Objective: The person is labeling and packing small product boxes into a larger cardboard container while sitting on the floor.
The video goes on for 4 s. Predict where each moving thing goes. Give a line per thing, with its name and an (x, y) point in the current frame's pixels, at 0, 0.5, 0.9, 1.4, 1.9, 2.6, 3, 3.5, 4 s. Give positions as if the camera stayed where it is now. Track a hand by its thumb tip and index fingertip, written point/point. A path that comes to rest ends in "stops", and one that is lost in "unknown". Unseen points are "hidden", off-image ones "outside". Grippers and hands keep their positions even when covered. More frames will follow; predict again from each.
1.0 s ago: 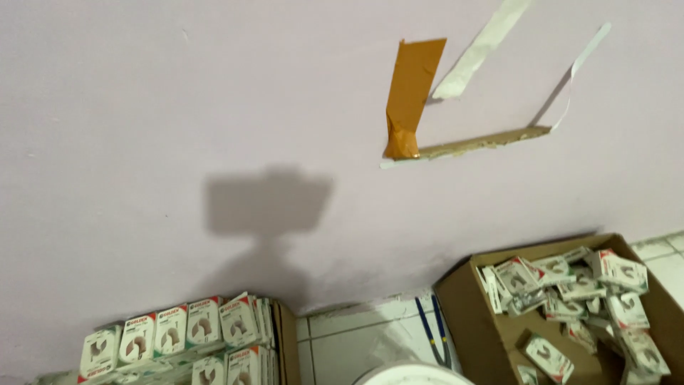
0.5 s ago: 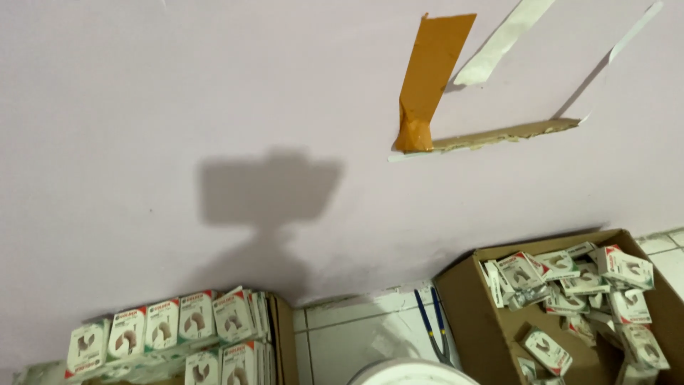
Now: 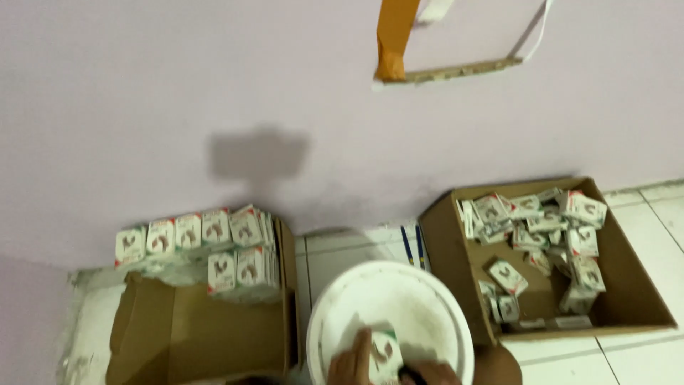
small white product box: (385, 356) (399, 354) (395, 371) (369, 364) (374, 355) (392, 359) (394, 357) (400, 368) (408, 363)
black cloth: (411, 375) (422, 362) outside (392, 378) (414, 352) (421, 360) (426, 351) (423, 373) (433, 355)
left hand: (391, 363)/(365, 331) (414, 383)/(389, 323) outside/(388, 343) (371, 377)/(368, 348) (365, 365)/(373, 344) (393, 373)/(391, 336) (396, 370)/(394, 345) (397, 379)/(399, 356) (408, 380)/(411, 357)
right hand: (398, 369)/(394, 359) (415, 363)/(411, 354) outside/(394, 365) (378, 384)/(370, 359) (412, 322)/(398, 314) (408, 357)/(400, 336) (415, 349)/(410, 326) (410, 371)/(403, 347) (423, 355)/(420, 329)

